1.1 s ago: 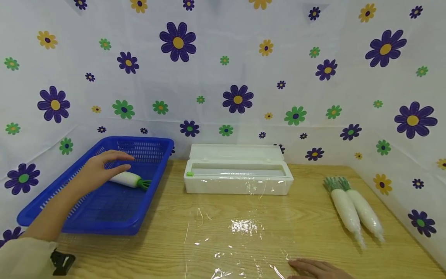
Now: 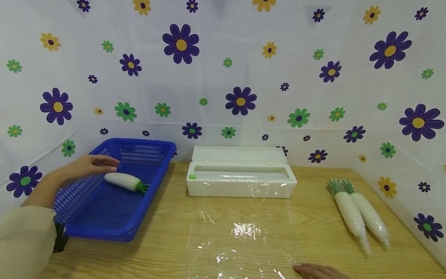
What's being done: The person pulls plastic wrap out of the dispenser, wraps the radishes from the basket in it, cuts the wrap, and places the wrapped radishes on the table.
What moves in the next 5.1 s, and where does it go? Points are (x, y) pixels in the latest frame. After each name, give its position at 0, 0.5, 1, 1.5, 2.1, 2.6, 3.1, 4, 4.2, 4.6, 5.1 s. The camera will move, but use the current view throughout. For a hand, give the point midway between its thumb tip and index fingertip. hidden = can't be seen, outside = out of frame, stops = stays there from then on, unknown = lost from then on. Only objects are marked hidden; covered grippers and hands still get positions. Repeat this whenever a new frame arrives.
white radish with green leaves: (125, 182) (125, 182) (125, 182) (128, 180) (130, 181) (135, 163) (132, 147) (176, 148) (193, 162) (222, 194) (246, 226)
left hand: (122, 165) (121, 148) (130, 168) (130, 176) (132, 178) (136, 164) (132, 148) (176, 147) (193, 161) (222, 192) (246, 224)

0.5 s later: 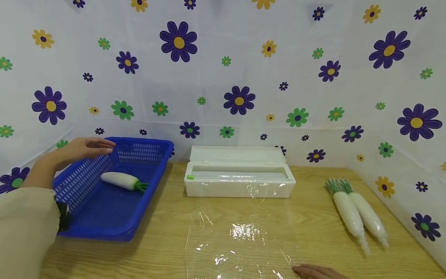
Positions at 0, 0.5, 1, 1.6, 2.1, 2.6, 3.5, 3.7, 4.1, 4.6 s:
white radish with green leaves: (123, 181) (123, 181) (125, 181) (126, 182) (131, 164) (129, 148) (174, 148) (192, 163) (221, 196) (246, 228)
left hand: (117, 149) (127, 168) (127, 176) (129, 179) (132, 165) (128, 148) (174, 148) (192, 162) (220, 193) (245, 225)

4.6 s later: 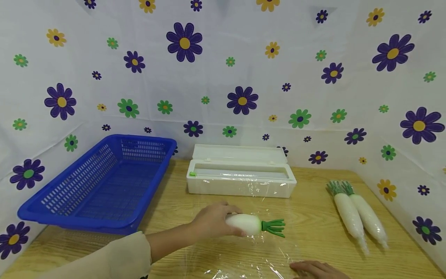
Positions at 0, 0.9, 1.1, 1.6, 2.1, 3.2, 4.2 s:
white radish with green leaves: (245, 225) (247, 246) (246, 244) (245, 243) stops
clear plastic wrap sheet: (241, 235) (241, 233) (241, 232) (241, 232) (241, 232) (241, 228) (241, 223)
left hand: (245, 222) (249, 242) (245, 241) (231, 235) (204, 257) (190, 259) (198, 219)
right hand: outside outside outside outside outside (296, 269) (287, 228)

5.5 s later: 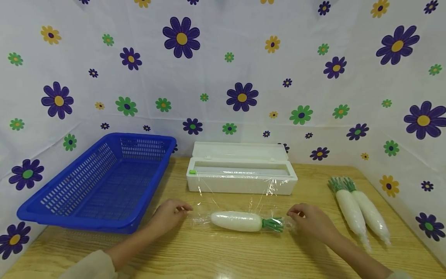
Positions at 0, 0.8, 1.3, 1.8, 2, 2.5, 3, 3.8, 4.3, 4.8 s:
white radish with green leaves: (242, 222) (241, 218) (240, 211) (240, 206) (239, 203) (238, 200) (237, 200) stops
clear plastic wrap sheet: (241, 210) (242, 203) (241, 200) (241, 197) (241, 196) (241, 194) (238, 193) (236, 193) stops
left hand: (193, 208) (229, 216) (229, 208) (229, 202) (228, 199) (227, 195) (200, 173) (200, 179) (200, 181) (194, 179)
right hand: (287, 212) (253, 214) (251, 207) (250, 201) (250, 197) (250, 197) (249, 196) (246, 195) (240, 191) (235, 190)

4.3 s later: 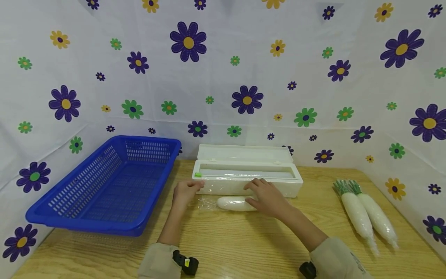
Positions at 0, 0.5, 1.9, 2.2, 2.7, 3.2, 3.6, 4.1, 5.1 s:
small green slide cutter: (198, 175) (198, 175) (197, 176) (196, 175) (200, 174) (204, 176) (205, 175) (206, 176) (213, 175)
left hand: (205, 183) (199, 181) (204, 172) stops
right hand: (246, 193) (240, 192) (200, 173) (200, 173) (204, 174) (208, 174) (210, 174) (210, 175) (215, 174)

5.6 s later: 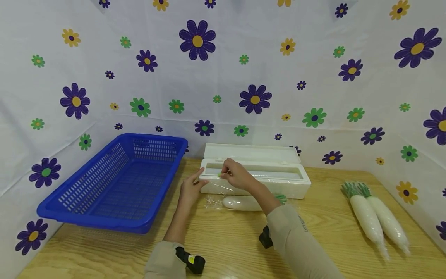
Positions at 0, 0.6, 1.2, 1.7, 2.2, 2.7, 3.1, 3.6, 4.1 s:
small green slide cutter: (222, 175) (239, 175) (293, 179) (304, 179) stops
right hand: (223, 174) (240, 175) (293, 179) (305, 178) (303, 176) (280, 201) (280, 201) (281, 199) (281, 197)

